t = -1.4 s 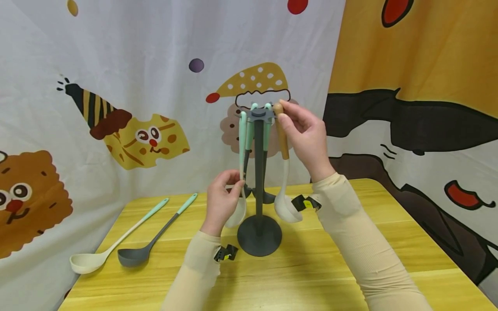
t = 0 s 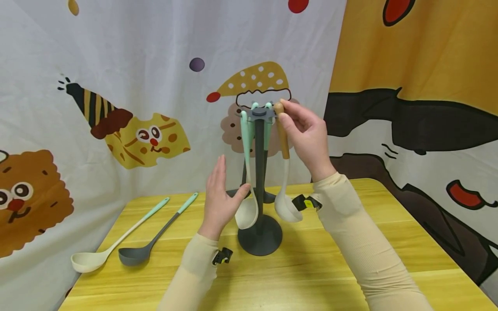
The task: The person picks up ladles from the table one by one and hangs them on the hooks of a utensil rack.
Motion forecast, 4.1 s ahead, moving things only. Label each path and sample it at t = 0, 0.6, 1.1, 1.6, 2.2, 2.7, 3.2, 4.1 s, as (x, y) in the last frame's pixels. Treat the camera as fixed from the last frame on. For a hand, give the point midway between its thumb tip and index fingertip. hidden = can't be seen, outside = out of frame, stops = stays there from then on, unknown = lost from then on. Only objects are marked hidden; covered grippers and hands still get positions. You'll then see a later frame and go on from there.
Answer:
left hand: (237, 169) (230, 173) (219, 179) unknown

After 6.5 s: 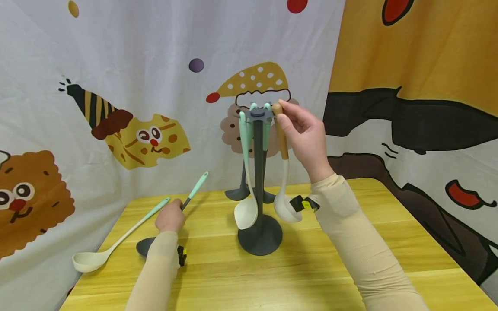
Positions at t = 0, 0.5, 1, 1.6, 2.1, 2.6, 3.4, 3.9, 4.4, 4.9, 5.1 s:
gray ladle with mint handle: (176, 214) (181, 208) (190, 197) (200, 186) (205, 180) (221, 182) (233, 187) (240, 187) (245, 188) (251, 190) (251, 189)
left hand: (182, 212) (184, 205) (191, 196) (201, 186) (209, 183) (225, 188) (238, 194) (246, 194) (250, 193) (256, 195) (254, 194)

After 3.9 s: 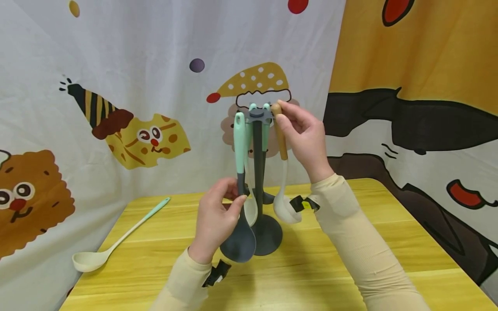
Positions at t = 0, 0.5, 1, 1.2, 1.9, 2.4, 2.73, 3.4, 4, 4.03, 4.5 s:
gray ladle with mint handle: (240, 187) (245, 188) (251, 190) (251, 189) (248, 186) stops
left hand: (246, 193) (250, 193) (256, 195) (255, 194) (249, 190) (241, 187) (236, 187) (226, 190) (217, 194) (216, 194) (204, 196)

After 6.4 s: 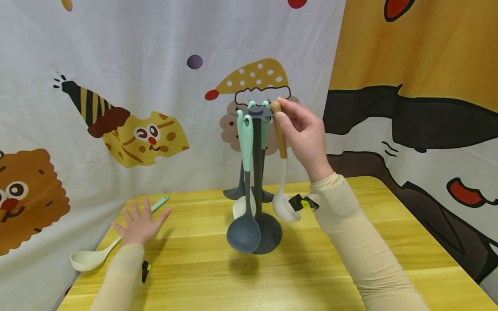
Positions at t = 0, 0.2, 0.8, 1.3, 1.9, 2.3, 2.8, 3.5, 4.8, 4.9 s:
white ladle with mint handle: (121, 236) (121, 236) (121, 236) (121, 236) (124, 234) (128, 237) (135, 231) (145, 222) (179, 196) (179, 195)
left hand: (158, 206) (151, 209) (141, 215) (137, 221) (129, 232) (128, 238) unknown

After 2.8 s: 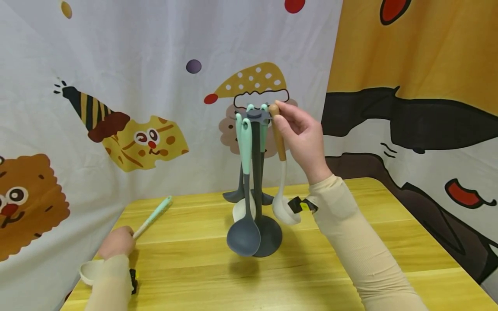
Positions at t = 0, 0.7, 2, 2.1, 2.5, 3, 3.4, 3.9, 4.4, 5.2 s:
white ladle with mint handle: (135, 234) (145, 225) (178, 199) (179, 198) (182, 197) (187, 194) (194, 195) (212, 200) (230, 200) (249, 196)

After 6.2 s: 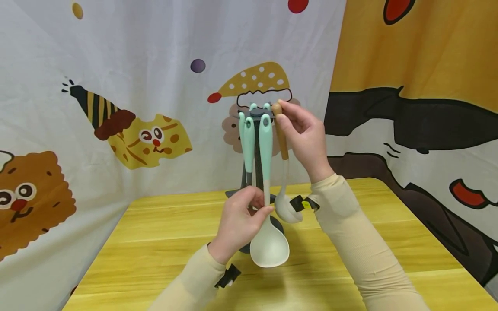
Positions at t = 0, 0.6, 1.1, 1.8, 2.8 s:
left hand: (270, 208) (272, 209) (272, 208) (269, 203) (237, 194)

